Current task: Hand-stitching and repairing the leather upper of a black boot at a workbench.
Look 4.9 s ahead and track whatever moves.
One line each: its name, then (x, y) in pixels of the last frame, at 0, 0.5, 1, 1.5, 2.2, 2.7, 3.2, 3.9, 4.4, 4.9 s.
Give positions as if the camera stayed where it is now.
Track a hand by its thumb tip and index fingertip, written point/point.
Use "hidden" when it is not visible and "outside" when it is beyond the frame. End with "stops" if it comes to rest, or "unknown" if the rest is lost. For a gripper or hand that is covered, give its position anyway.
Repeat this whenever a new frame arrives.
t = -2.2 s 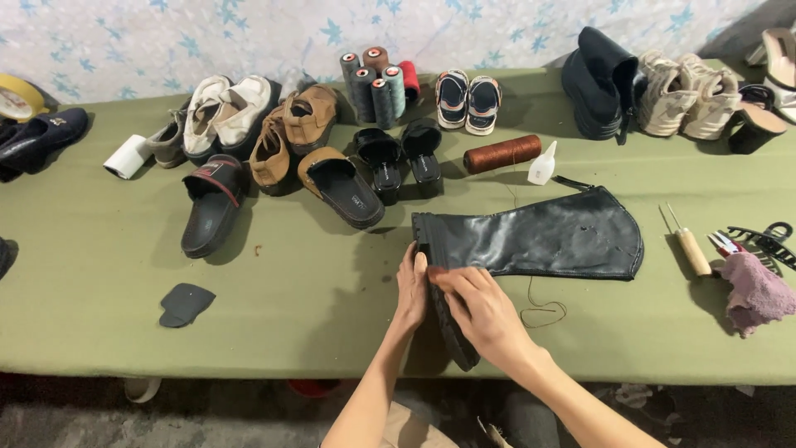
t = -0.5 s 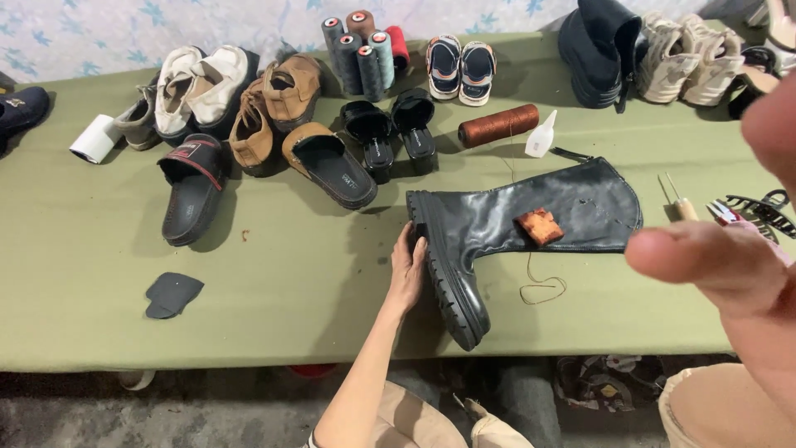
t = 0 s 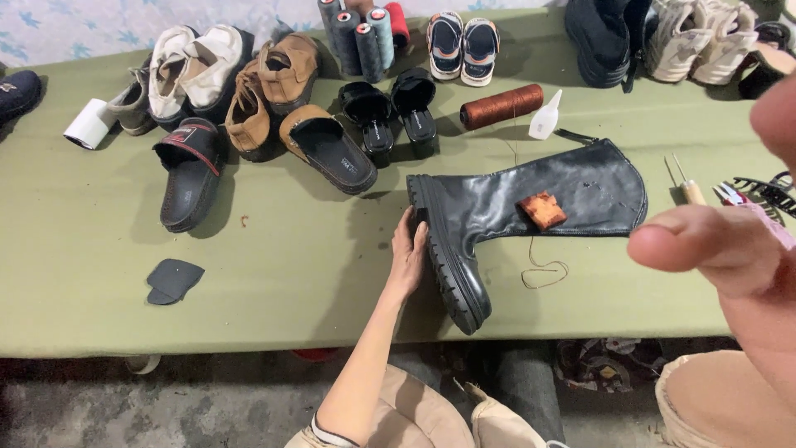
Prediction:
tall black leather boot: (507, 207) (507, 206) (511, 203) (509, 202) (509, 195) (511, 202) (514, 209) (516, 199) (529, 193) (518, 198)
stained orange sponge: (542, 212) (542, 212) (540, 209) (442, 238) (418, 178) (438, 234) (470, 312) (433, 188) (469, 183) (588, 163)
left hand: (421, 226)/(410, 208) (421, 225)/(410, 208) (439, 241)/(415, 221) (434, 245)/(424, 221) stops

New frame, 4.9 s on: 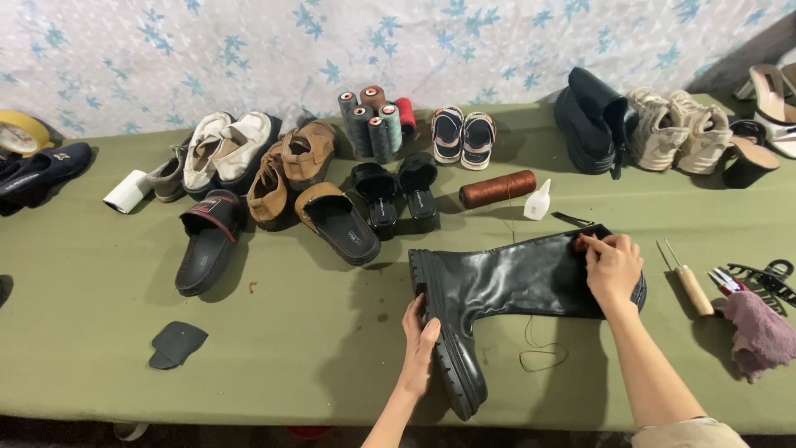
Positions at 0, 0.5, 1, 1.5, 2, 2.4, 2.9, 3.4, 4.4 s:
tall black leather boot: (512, 279) (524, 277) (515, 279) (511, 286) (522, 278) (507, 287) (489, 254) (417, 203) (396, 303)
stained orange sponge: (583, 244) (472, 263) (464, 277) (588, 253) (488, 264) (577, 287) (610, 304) stops
left hand: (433, 323)/(422, 296) (435, 321)/(423, 296) (435, 323)/(424, 297) (432, 324)/(422, 297) (432, 325)/(422, 297) (445, 319)/(406, 296) (414, 290)/(406, 241) (291, 277)/(312, 226) (315, 327)/(288, 300)
right hand: (589, 245)/(584, 236) (476, 276)/(476, 263) (471, 294)/(467, 278) (588, 269)/(588, 256) (479, 288)/(492, 267) (585, 295)/(580, 291) (515, 341)/(539, 261) (561, 255)/(545, 223) (438, 356)/(441, 316)

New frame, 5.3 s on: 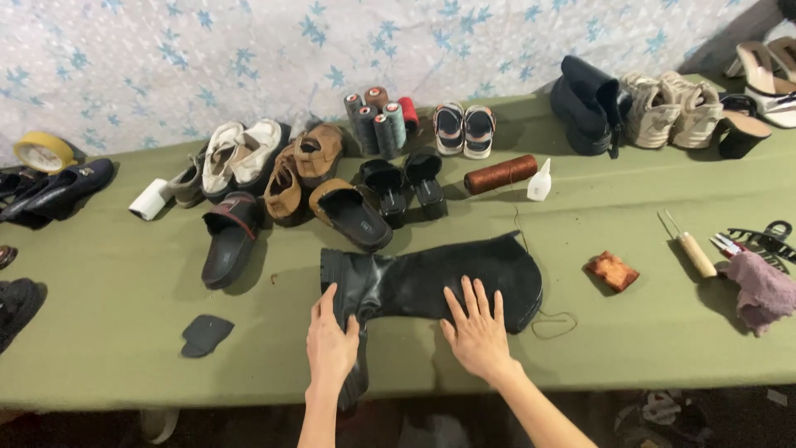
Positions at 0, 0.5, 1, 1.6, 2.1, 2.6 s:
tall black leather boot: (413, 285) (408, 281) (404, 276) (342, 269) (334, 325) (325, 328)
left hand: (350, 315)/(332, 286) (335, 315)/(311, 285) (435, 333)/(430, 316) (328, 283)/(334, 291) (320, 320)/(315, 306) (315, 311)/(296, 286)
right hand: (443, 321)/(448, 287) (447, 322)/(450, 289) (451, 294)/(456, 293) (443, 342)/(446, 297) (442, 346)/(447, 311) (443, 345)/(447, 311)

